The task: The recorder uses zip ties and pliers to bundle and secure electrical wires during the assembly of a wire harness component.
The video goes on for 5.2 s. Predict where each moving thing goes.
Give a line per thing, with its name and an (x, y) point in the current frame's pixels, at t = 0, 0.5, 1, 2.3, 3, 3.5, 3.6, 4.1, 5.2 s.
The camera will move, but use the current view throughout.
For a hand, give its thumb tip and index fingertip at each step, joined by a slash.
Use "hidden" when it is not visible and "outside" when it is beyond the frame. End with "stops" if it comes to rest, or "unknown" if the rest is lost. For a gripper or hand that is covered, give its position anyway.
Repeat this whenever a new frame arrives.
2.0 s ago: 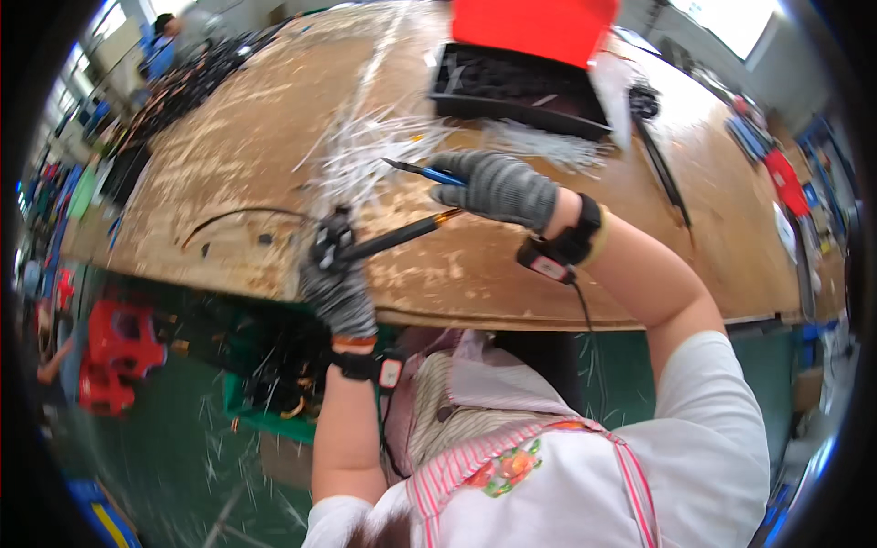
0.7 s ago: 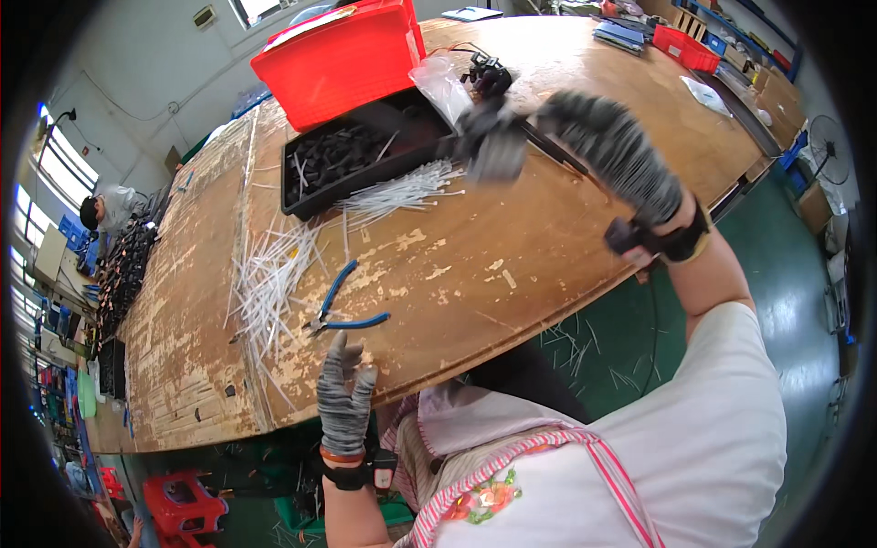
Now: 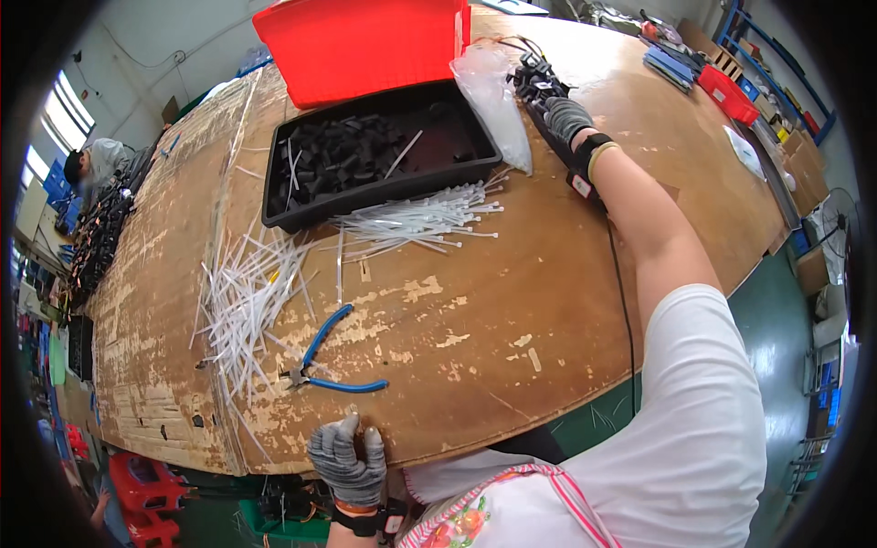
blue-handled cutting pliers: (321, 364) (321, 364) (321, 364) (321, 364) (321, 364) (321, 364) (321, 364) (321, 364) (283, 407)
black switch wire harness: hidden hidden hidden hidden hidden (354, 475) (341, 478) (267, 541) (260, 407)
left hand: (372, 428)/(356, 414) (375, 427)/(360, 413) (372, 435)/(355, 427) (337, 440)/(319, 441) (375, 444)/(371, 441) (365, 472)/(350, 457) (354, 479)/(344, 470) outside/(268, 537) (286, 414)/(257, 400)
right hand: (547, 95)/(551, 92) (576, 129)/(597, 114) (478, 342)/(453, 312) (397, 390)/(329, 320) (391, 396)/(331, 321) (391, 395)/(333, 320) (393, 391)/(332, 320) (359, 389)/(322, 323) (326, 382)/(299, 345)

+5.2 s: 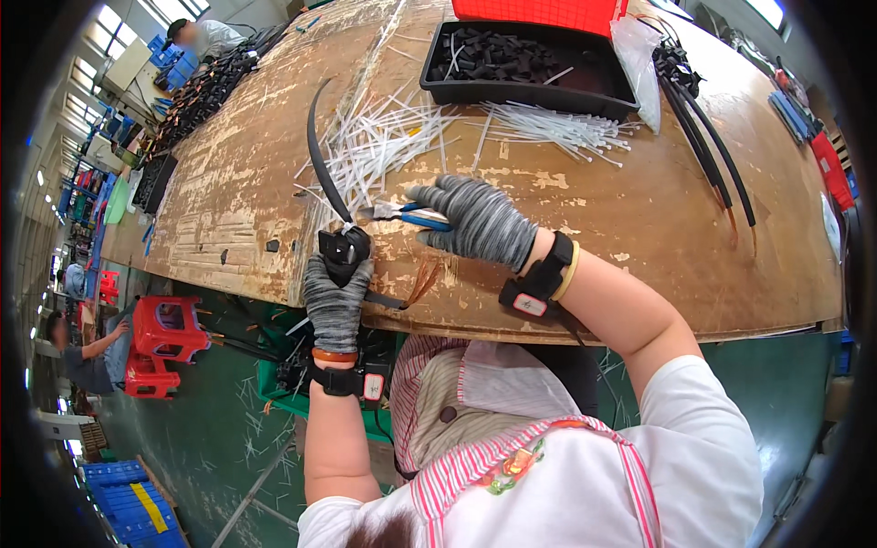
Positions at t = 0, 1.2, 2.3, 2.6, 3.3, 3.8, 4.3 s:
blue-handled cutting pliers: (404, 215) (402, 230) (389, 268) (398, 244) (397, 251) (392, 252) (387, 256)
black switch wire harness: (344, 251) (338, 276) (341, 290) (344, 279) (353, 279) stops
left hand: (368, 265)/(343, 245) (364, 284)/(318, 263) (362, 294)/(353, 275) (371, 281)/(346, 264) (380, 284)/(355, 267) stops
right hand: (429, 235)/(415, 196) (410, 210)/(383, 226) (387, 291)/(367, 251) (415, 257)/(394, 224) (416, 263)/(394, 229) (406, 261)/(384, 233) (394, 267)/(388, 242)

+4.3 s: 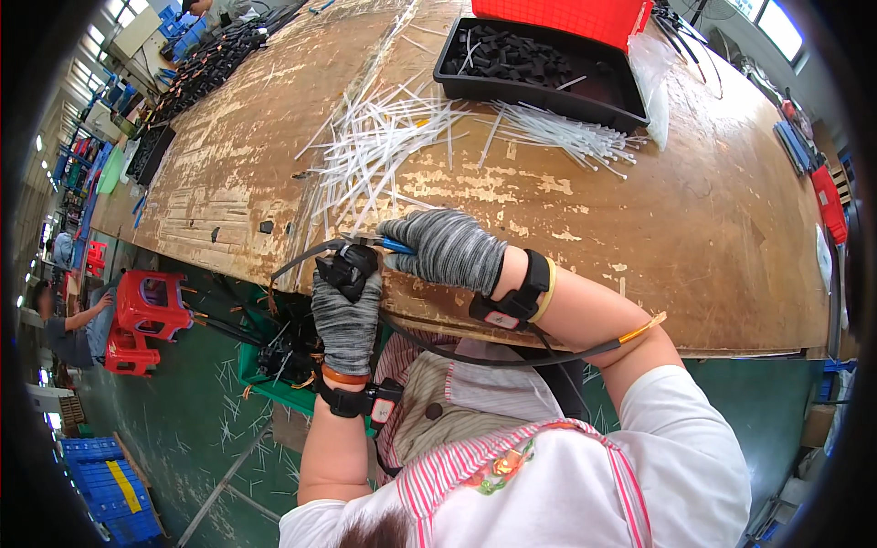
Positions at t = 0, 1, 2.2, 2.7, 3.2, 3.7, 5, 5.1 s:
blue-handled cutting pliers: (386, 245) (440, 226) (440, 226) (440, 226) (440, 226) (440, 226) (426, 239) (433, 238)
black switch wire harness: (348, 269) (339, 274) (757, 182) (705, 132) (704, 124) (696, 97) (558, 117) (558, 117)
left hand: (378, 275)/(350, 258) (364, 278)/(329, 243) (455, 291)/(455, 270) (443, 285)/(447, 275) (441, 288)/(443, 276) (443, 284)/(448, 272) (354, 349)/(340, 336) (354, 337)/(338, 326)
right hand: (391, 257)/(386, 231) (443, 357)/(417, 308) (724, 200)/(717, 187) (678, 140)/(680, 148) (702, 226)/(706, 206) (687, 190)/(691, 183) (485, 254)/(464, 207) (489, 251)/(468, 210)

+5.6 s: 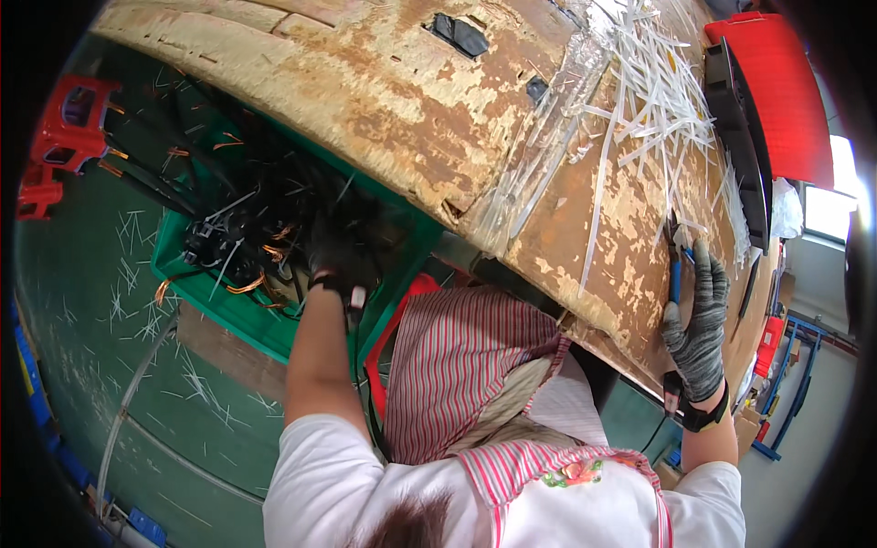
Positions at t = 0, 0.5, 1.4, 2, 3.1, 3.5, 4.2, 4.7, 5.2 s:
blue-handled cutting pliers: (677, 258) (677, 258) (678, 264) (679, 266) (678, 265) (684, 265) (721, 263) (742, 259) (733, 247)
bunch of black wire harnesses: hidden hidden hidden hidden hidden (282, 245) (261, 541) outside outside
left hand: (358, 231)/(326, 208) (325, 215)/(317, 198) (344, 177)/(336, 164) (352, 176)/(345, 166) (317, 173)/(310, 174) (295, 243)/(305, 241) unknown
right hand: (675, 303)/(700, 247) (672, 301)/(697, 243) (671, 306)/(700, 249) (672, 304)/(702, 244) (669, 306)/(698, 247) (668, 302)/(695, 245) (686, 272)/(708, 240) (714, 262)/(724, 238) (704, 248)/(711, 223)

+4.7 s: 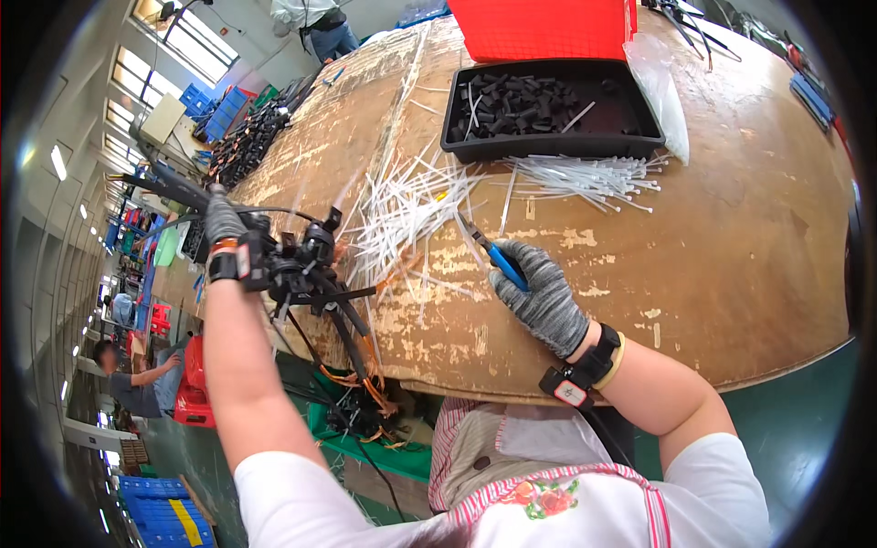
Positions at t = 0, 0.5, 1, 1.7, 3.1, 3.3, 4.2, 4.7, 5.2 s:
blue-handled cutting pliers: (496, 255) (512, 244) (503, 247) (510, 239) (440, 280) (435, 280) (437, 316) (459, 281) (448, 296)
bunch of black wire harnesses: (295, 260) (318, 241) (294, 249) (303, 241) (295, 251) stops
black switch wire harness: hidden hidden hidden hidden (406, 302) (407, 302) (442, 357) (423, 319) (403, 326)
left hand: (211, 193)/(226, 206) (312, 232)/(295, 213) (308, 289)/(302, 259) (297, 253)/(277, 247) (432, 311)/(399, 292) (431, 311)/(400, 293) (434, 370)/(425, 344) (422, 367)/(402, 338) (431, 327)/(403, 313)
right hand: (489, 280)/(493, 252) (501, 269)/(506, 240) (495, 271)/(496, 245) (499, 264)/(500, 238) (462, 290)/(442, 252) (457, 290)/(434, 253) (445, 322)/(428, 329) (448, 307)/(431, 286) (457, 312)/(442, 277)

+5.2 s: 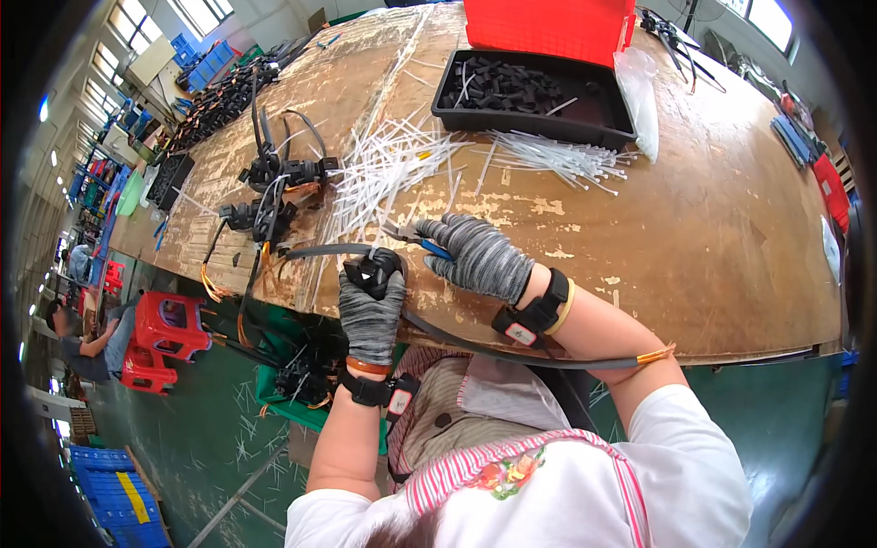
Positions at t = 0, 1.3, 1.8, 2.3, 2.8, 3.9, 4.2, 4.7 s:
blue-handled cutting pliers: (422, 244) (404, 228) (437, 227) stops
black switch wire harness: (373, 271) (371, 273) (367, 278) (520, 269) (748, 175) (700, 135) stops
left hand: (401, 274)/(375, 259) (401, 273)/(374, 258) (396, 283)/(368, 268) (543, 302)/(516, 228) (441, 290)/(435, 267) (435, 295)/(433, 278) (432, 290)/(432, 273) (376, 411)/(374, 397)
right hand: (429, 261)/(418, 226) (413, 248)/(415, 235) (454, 260)/(449, 228) (506, 368)/(486, 310) (734, 200)/(727, 182) (701, 188)/(707, 173) (693, 233)/(707, 205) (610, 288)/(611, 267)

